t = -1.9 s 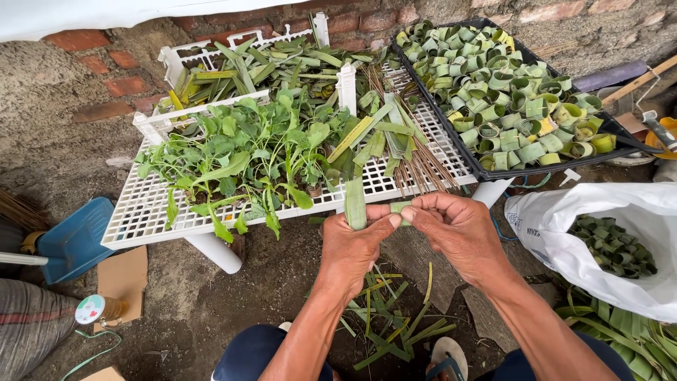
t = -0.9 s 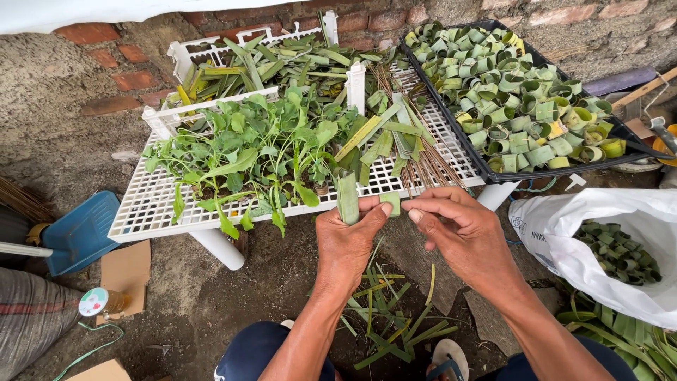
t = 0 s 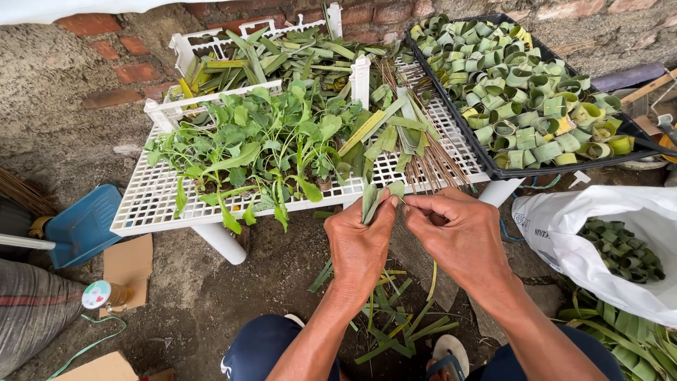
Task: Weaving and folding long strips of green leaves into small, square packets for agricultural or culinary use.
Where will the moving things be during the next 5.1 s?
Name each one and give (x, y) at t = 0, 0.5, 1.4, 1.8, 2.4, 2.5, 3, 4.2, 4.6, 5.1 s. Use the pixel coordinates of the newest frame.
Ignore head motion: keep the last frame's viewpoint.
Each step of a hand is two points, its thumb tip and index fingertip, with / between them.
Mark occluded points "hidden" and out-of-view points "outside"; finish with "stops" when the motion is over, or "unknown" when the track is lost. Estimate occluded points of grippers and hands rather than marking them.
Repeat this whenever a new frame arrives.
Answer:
bunch of green leaf strips: (369, 204) (373, 205) (360, 196) (361, 198) (383, 205) (390, 205) (414, 219) (504, 11) (394, 85) (327, 167)
green leaf ring: (396, 190) (400, 193) (398, 205) (399, 208) (407, 195) (406, 193) (419, 192) hidden hidden hidden
left hand: (393, 199)/(393, 189) (390, 205)/(395, 195) (392, 215)/(396, 206) (393, 216)/(397, 207) (401, 212)/(405, 206) (399, 209)/(404, 203) (406, 209)/(415, 204) (504, 31)/(500, 28) (408, 102)/(412, 104) (334, 177)/(350, 171)
right hand: (410, 210)/(405, 198) (412, 209)/(401, 199) (417, 209)/(406, 206) (416, 207)/(406, 207) (417, 209)/(411, 205) (418, 206)/(410, 202) (428, 211)/(421, 205) (430, 279)/(439, 269) (459, 281)/(458, 295) (477, 192)/(472, 191)

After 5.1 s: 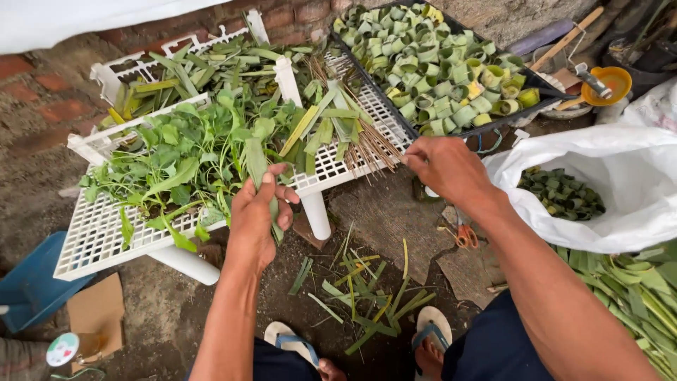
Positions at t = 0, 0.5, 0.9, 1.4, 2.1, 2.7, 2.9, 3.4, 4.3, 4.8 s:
bunch of green leaf strips: (259, 175) (282, 157) (281, 148) (277, 156) (280, 157) (290, 165) (332, 188) (278, 181) (308, 189) (334, 182)
thin leaf-rib stick: hidden hidden hidden hidden (316, 183) (337, 199) (344, 213) (315, 190) hidden hidden
green leaf strip: hidden hidden hidden hidden hidden hidden hidden hidden (329, 197) (347, 189)
left hand: (268, 182)/(284, 174) (293, 166)/(310, 164) (294, 156)/(311, 152) (294, 166)/(305, 164) (315, 166)/(316, 163) (333, 176)/(325, 174) (347, 191)/(344, 190) (322, 189)/(318, 189) (337, 197)/(347, 195) (356, 184)/(365, 188)
right hand: (410, 171)/(407, 171) (373, 164)/(373, 168) (375, 164)/(379, 166) (374, 171)/(381, 184) (339, 218)/(331, 219) (343, 204)/(339, 201) (358, 204)/(348, 200) (366, 209)/(358, 181) (368, 169)/(355, 155) (417, 230)/(407, 217)

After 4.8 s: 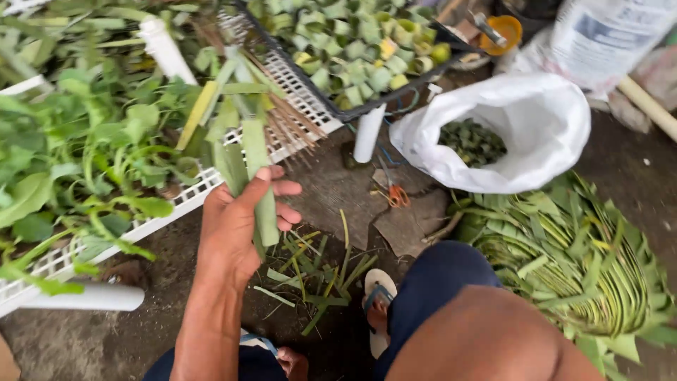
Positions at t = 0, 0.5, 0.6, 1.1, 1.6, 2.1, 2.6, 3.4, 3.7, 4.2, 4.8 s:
bunch of green leaf strips: (241, 175) (227, 170) (206, 166) (202, 193) (188, 192) (216, 188) (211, 183) (184, 187) (189, 185) (205, 189) (215, 185)
thin leaf-rib stick: hidden hidden (242, 335) (272, 239) (296, 163) (302, 157) (294, 177) (273, 172) (266, 169) hidden hidden
green leaf strip: (260, 180) (253, 175) (230, 157) (251, 212) (254, 179) (267, 182) (268, 187) (245, 177) (246, 172) (242, 166) (250, 166)
left hand: (269, 174)/(283, 174) (263, 172)/(271, 162) (235, 188)/(240, 175) (245, 188)/(265, 190) (230, 188)/(240, 180) (255, 186)/(255, 164) (253, 179)/(262, 171) (242, 181)/(239, 171) (249, 172)/(236, 160) (246, 178)/(236, 165) (251, 182)/(252, 171)
right hand: (344, 224)/(332, 209) (346, 176)/(340, 147) (299, 167)/(290, 137) (259, 167)/(237, 164) (265, 175)/(251, 162) (274, 183)/(271, 164) (280, 178)/(262, 169) (324, 121)/(312, 98) (283, 187)/(266, 156) (277, 192)/(257, 169) (277, 185)/(258, 169)

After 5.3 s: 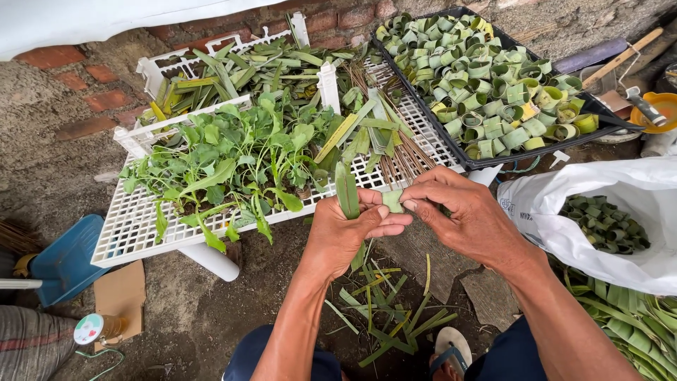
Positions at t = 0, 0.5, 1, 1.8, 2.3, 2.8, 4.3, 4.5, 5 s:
bunch of green leaf strips: (347, 193) (349, 194) (401, 217) (363, 217) (356, 189) (364, 212) (369, 194) (350, 200) (347, 193)
green leaf strip: (392, 200) (391, 203) (393, 191) (397, 191) (402, 186) (567, 163) hidden hidden hidden
green leaf strip: hidden hidden hidden hidden hidden hidden (394, 215) (383, 217) (399, 196)
left hand: (389, 212)/(391, 204) (386, 213)/(391, 206) (388, 210)/(394, 198) (387, 205)/(396, 197) (399, 197)/(395, 189) (379, 219)/(382, 191) (392, 200)/(406, 206) (385, 211)/(391, 200) (375, 200)/(385, 199)
right hand: (413, 200)/(397, 199) (408, 198)/(395, 200) (399, 201)/(395, 197) (436, 179)/(426, 178) (419, 195)/(412, 193) (574, 181)/(572, 174) (417, 190)/(417, 163) (419, 191)/(405, 180) (404, 193)/(398, 181)

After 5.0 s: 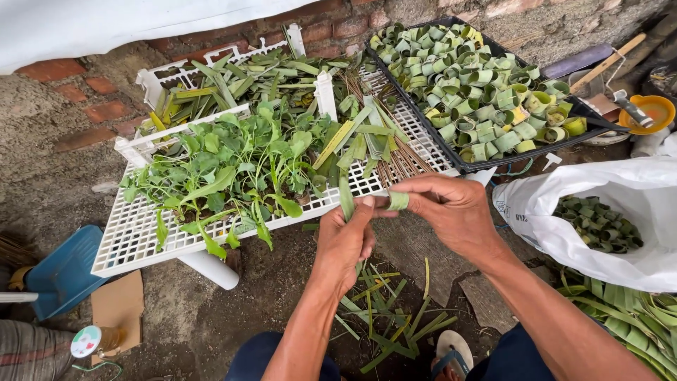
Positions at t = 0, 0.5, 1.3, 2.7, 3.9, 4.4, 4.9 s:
bunch of green leaf strips: (346, 198) (356, 203) (347, 200) (344, 198) (376, 206) (379, 204) (361, 190)
green leaf strip: (397, 200) (395, 207) (388, 202) (387, 200) (389, 188) (396, 180) (398, 172)
left hand: (374, 204)/(383, 203) (380, 214)/(388, 189) (388, 208)/(385, 202) (385, 214)/(389, 203) (384, 204)/(388, 198) (391, 195)/(396, 193) (395, 186)/(393, 178)
right hand: (401, 197)/(395, 185) (399, 209)/(396, 197) (413, 208)/(399, 185) (409, 202)/(392, 198) (400, 201)/(392, 196) (418, 181)/(406, 179) (412, 177)/(408, 174)

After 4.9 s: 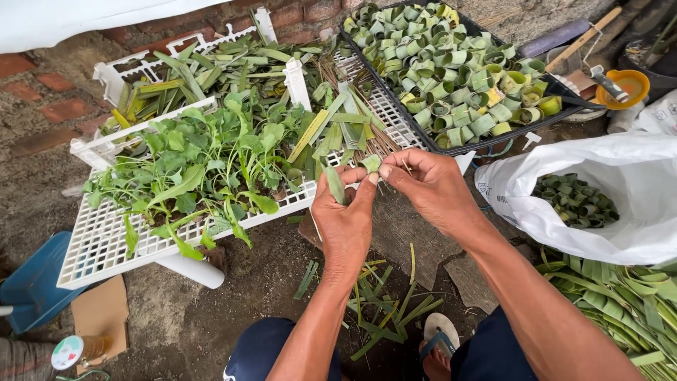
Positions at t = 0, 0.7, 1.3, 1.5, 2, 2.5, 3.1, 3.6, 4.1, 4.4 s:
bunch of green leaf strips: (334, 184) (349, 220) (371, 221) (366, 218) (357, 228) (349, 194) (350, 213) (317, 191) (334, 193) (328, 190)
green leaf strip: hidden hidden hidden hidden (371, 226) (388, 213) (389, 187) (368, 195) (376, 200) (377, 201)
left hand: (370, 178)/(367, 169) (371, 201)/(356, 174) (371, 197)/(379, 196) (364, 196)/(374, 204) (376, 211)/(374, 212) (364, 196)/(367, 201) (368, 197)/(387, 198) (360, 198)/(354, 183) (370, 201)/(370, 179) (357, 196)/(372, 193)
right hand: (386, 168)/(382, 165) (454, 108)/(466, 75) (386, 181)/(378, 173) (380, 183)/(373, 169) (376, 184)/(368, 171) (396, 168)/(382, 158) (391, 180)/(384, 172) (377, 199)/(375, 186) (378, 196)/(378, 192) (382, 197)/(375, 192)

